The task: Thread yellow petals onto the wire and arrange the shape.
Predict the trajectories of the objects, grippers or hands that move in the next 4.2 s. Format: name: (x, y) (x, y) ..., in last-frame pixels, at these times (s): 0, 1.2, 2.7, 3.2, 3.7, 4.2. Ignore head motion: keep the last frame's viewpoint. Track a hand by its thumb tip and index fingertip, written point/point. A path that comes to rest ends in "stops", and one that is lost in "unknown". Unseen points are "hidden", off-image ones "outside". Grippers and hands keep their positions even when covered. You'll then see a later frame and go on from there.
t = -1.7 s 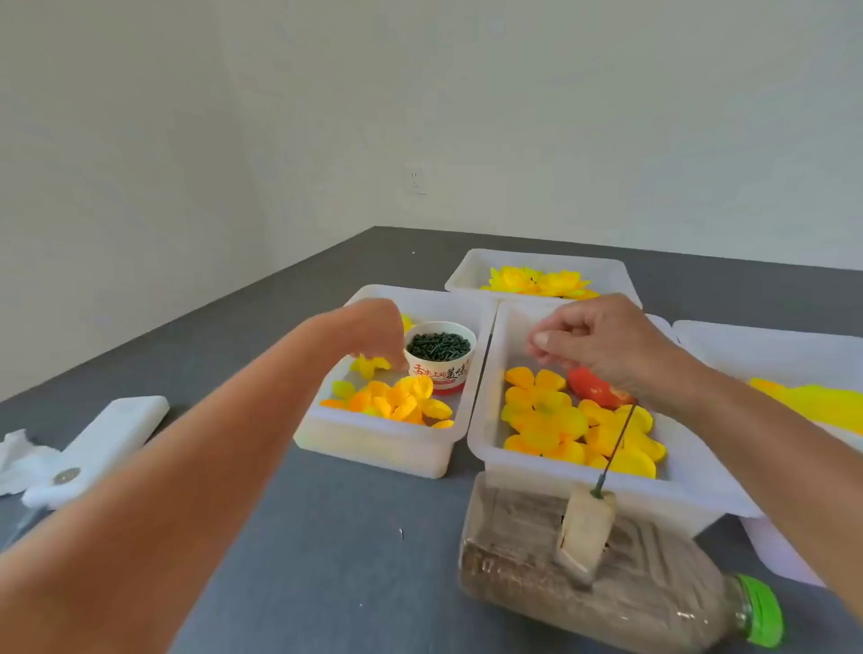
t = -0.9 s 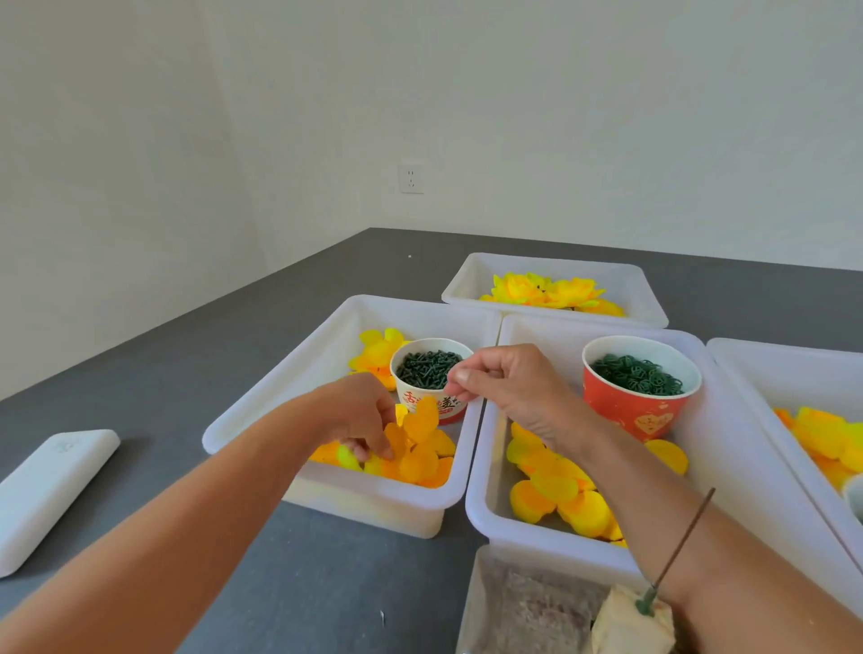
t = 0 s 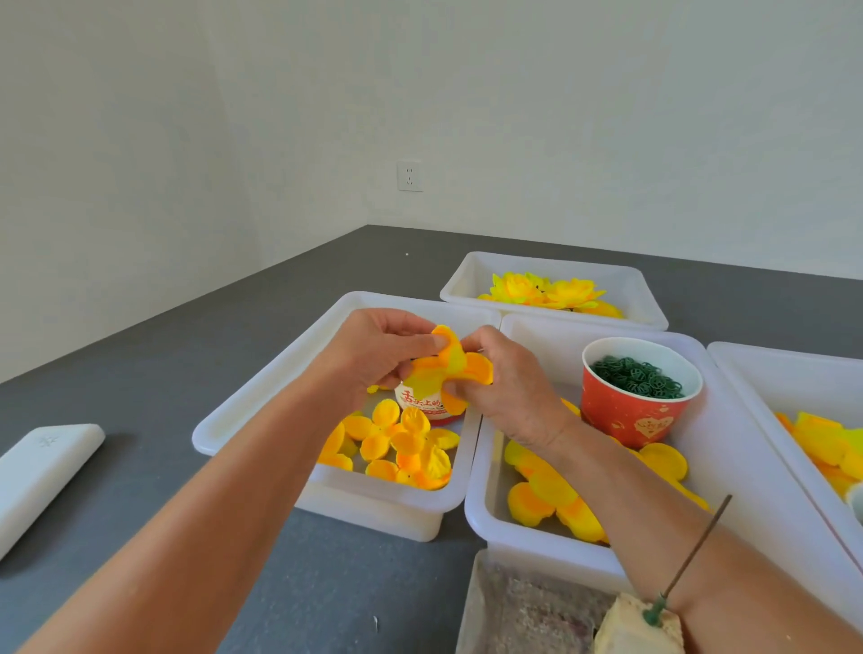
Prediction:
small orange petal piece: (453, 367) (375, 365) hidden hidden (383, 377) (383, 377)
small yellow-green petal piece: (434, 376) (477, 354) (411, 432) (392, 418) stops
yellow-green round petal piece: (543, 475) (543, 475) (543, 475) (543, 475) (628, 422) (632, 417)
left hand: (443, 340)/(440, 337) (335, 361)/(355, 347) (403, 401)/(395, 405) (523, 355)/(521, 354) (559, 420)/(571, 401) (549, 493)/(553, 453)
right hand: (442, 383)/(450, 358) (464, 359)/(471, 348) (530, 340)/(527, 344) (568, 474)/(589, 456) (649, 406)/(629, 402) (663, 404)/(643, 393)

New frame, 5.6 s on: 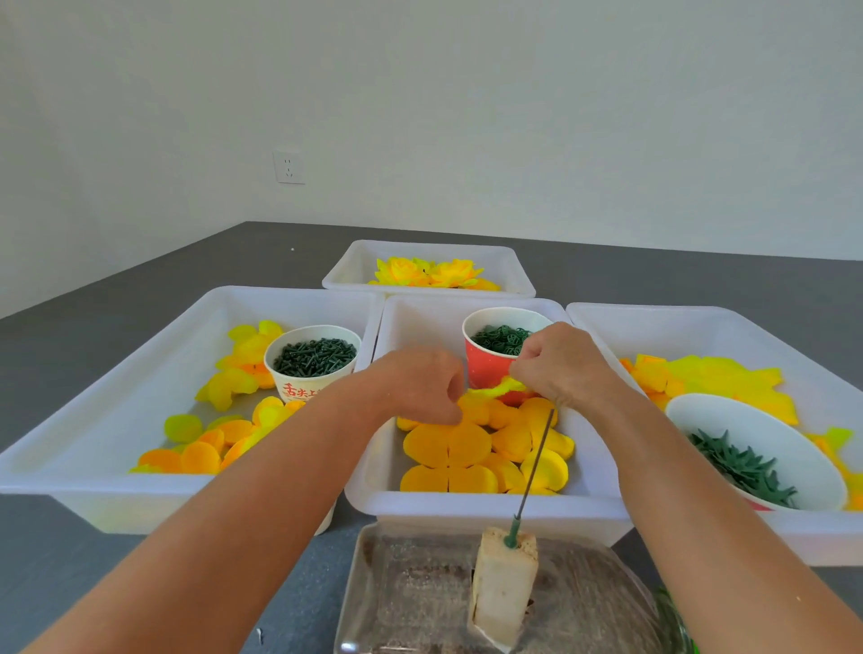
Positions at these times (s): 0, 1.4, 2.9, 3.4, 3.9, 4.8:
yellow-green round petal piece: (502, 388) (531, 445) stops
orange round petal piece: (448, 458) (463, 360) (461, 370) (463, 351) (455, 348) (444, 349)
left hand: (451, 412)/(452, 398) (447, 349)/(443, 338) (458, 331)/(459, 327) (451, 319)/(447, 316) (465, 340)/(462, 317) (457, 329)/(448, 318)
right hand: (521, 367)/(522, 376) (484, 353)/(484, 361) (471, 335)/(473, 354) (485, 295)/(468, 317) (488, 333)/(477, 331) (479, 340)/(469, 342)

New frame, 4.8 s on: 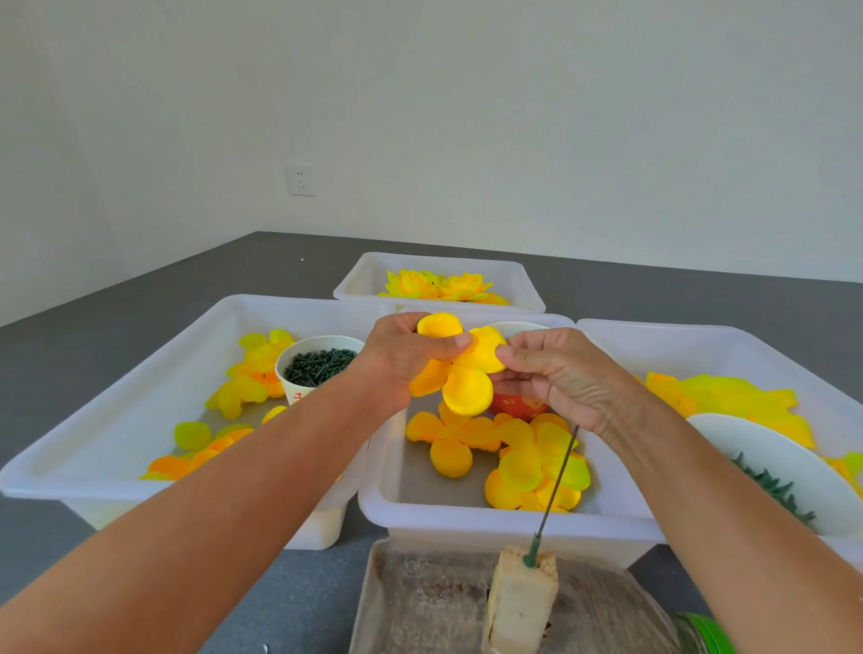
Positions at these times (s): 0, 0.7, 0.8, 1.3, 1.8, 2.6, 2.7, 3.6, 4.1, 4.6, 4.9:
orange round petal piece: (457, 361) (468, 369) (472, 370) (482, 365) (473, 369) (481, 362) (483, 365) (468, 360) (471, 429) (471, 433) (486, 428)
yellow-green round petal piece: hidden hidden hidden (488, 356) (501, 352) (504, 338) (507, 345) (526, 355) (535, 408) (536, 433) (549, 449)
left hand: (469, 342)/(461, 331) (478, 314)/(448, 310) (491, 326)/(463, 333) (476, 343)/(484, 345) (458, 363)/(468, 352) (471, 361)/(476, 338) (473, 365)/(479, 338) (433, 333)/(455, 319) (443, 379)/(456, 376) (446, 382)/(460, 382) (479, 373)/(484, 375)
right hand: (493, 353)/(482, 355) (487, 355)/(504, 359) (483, 360)/(503, 366) (483, 360)/(484, 365) (507, 350)/(514, 352) (486, 347)/(501, 348) (491, 347)/(501, 355) (513, 343)/(522, 343) (512, 393)/(531, 391) (505, 419)/(522, 393) (530, 355)/(522, 347)

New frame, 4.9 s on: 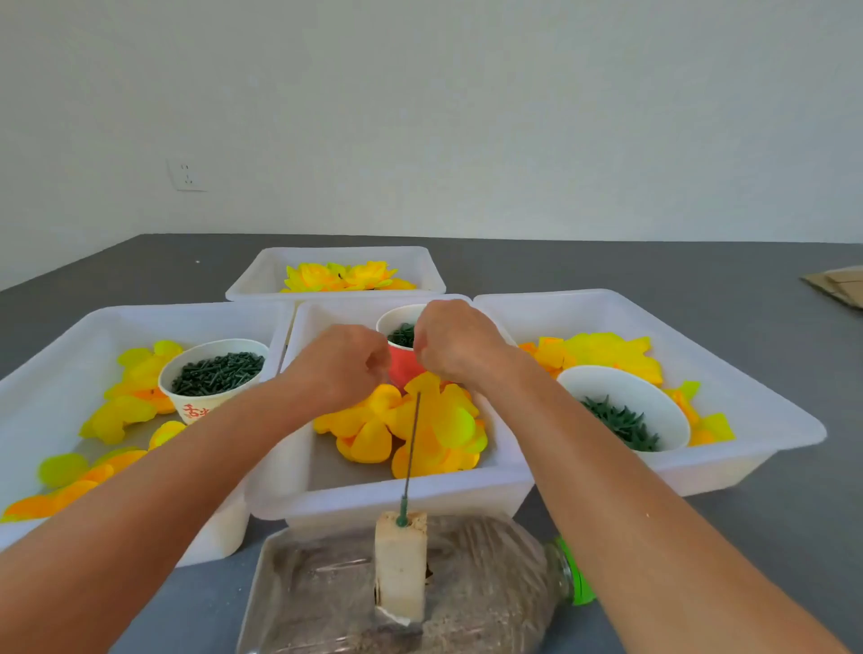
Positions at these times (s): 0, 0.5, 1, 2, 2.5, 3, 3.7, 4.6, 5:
orange pointed petal piece: hidden hidden hidden hidden (625, 367) (609, 294) (525, 305) (540, 300) (523, 310)
yellow-green pointed petal piece: hidden hidden hidden hidden hidden hidden hidden (571, 268) (544, 311)
left hand: (378, 359)/(384, 360) (500, 304)/(504, 309) (523, 324)/(533, 333) (526, 329)/(527, 338) (528, 331)/(526, 341) (528, 331)/(528, 338) (510, 299)/(507, 288) (508, 285)/(484, 272) (532, 284)/(527, 298)
right hand: (424, 335)/(418, 329) (535, 315)/(526, 315) (554, 357)/(540, 332) (558, 303)/(565, 318) (620, 358)/(627, 353) (641, 278)/(639, 282) (538, 301)/(533, 301) (555, 279)/(558, 287) (533, 299)/(526, 308)

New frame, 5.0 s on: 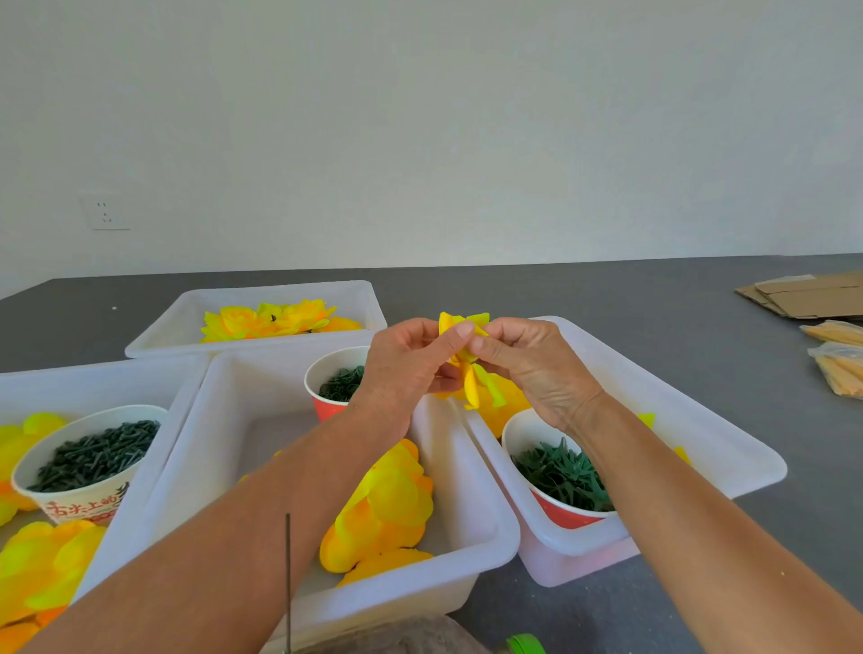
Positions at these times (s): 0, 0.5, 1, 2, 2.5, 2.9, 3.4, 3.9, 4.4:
orange pointed petal piece: (460, 353) (435, 347) (446, 335) (471, 344) (476, 346) (475, 357) (502, 330) (563, 332) (537, 389)
yellow-green pointed petal piece: (483, 353) (524, 339) (488, 359) hidden hidden hidden hidden hidden hidden
left hand: (467, 324)/(464, 339) (423, 334)/(423, 334) (433, 325)/(433, 328) (462, 337)/(461, 342) (475, 359)/(469, 356) (459, 333)/(461, 352) (452, 365)/(448, 350) (456, 361)/(450, 356) (454, 361)/(456, 355)
right hand: (468, 342)/(462, 351) (524, 312)/(534, 326) (487, 371)/(483, 362) (464, 345)/(493, 358) (465, 343)/(471, 345) (452, 369)/(494, 370) (501, 317)/(524, 336) (577, 325)/(587, 336) (504, 312)/(499, 331)

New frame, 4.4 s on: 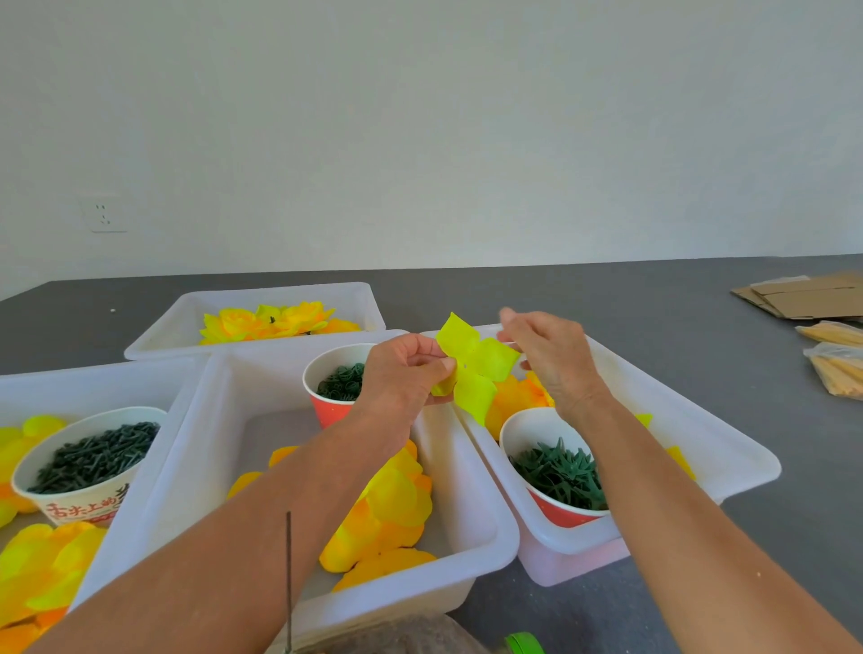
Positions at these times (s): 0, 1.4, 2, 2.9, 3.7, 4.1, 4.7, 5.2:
yellow-green pointed petal piece: (471, 365) (507, 381) hidden hidden hidden hidden hidden hidden
small green plastic tube: hidden hidden hidden hidden hidden (168, 374) (282, 375) (273, 511)
left hand: (452, 362)/(454, 356) (451, 373)/(452, 365) (397, 379)/(401, 379) (83, 460)/(77, 438) (70, 402)/(90, 407) (162, 353)/(157, 366) (227, 432)/(232, 426) (303, 561)/(301, 547)
right hand: (501, 313)/(496, 332) (506, 369)/(523, 342) (407, 363)/(396, 365) (225, 448)/(214, 454) (247, 450)/(237, 457) (221, 358)/(214, 350) (270, 395)/(264, 370) (271, 558)/(272, 493)

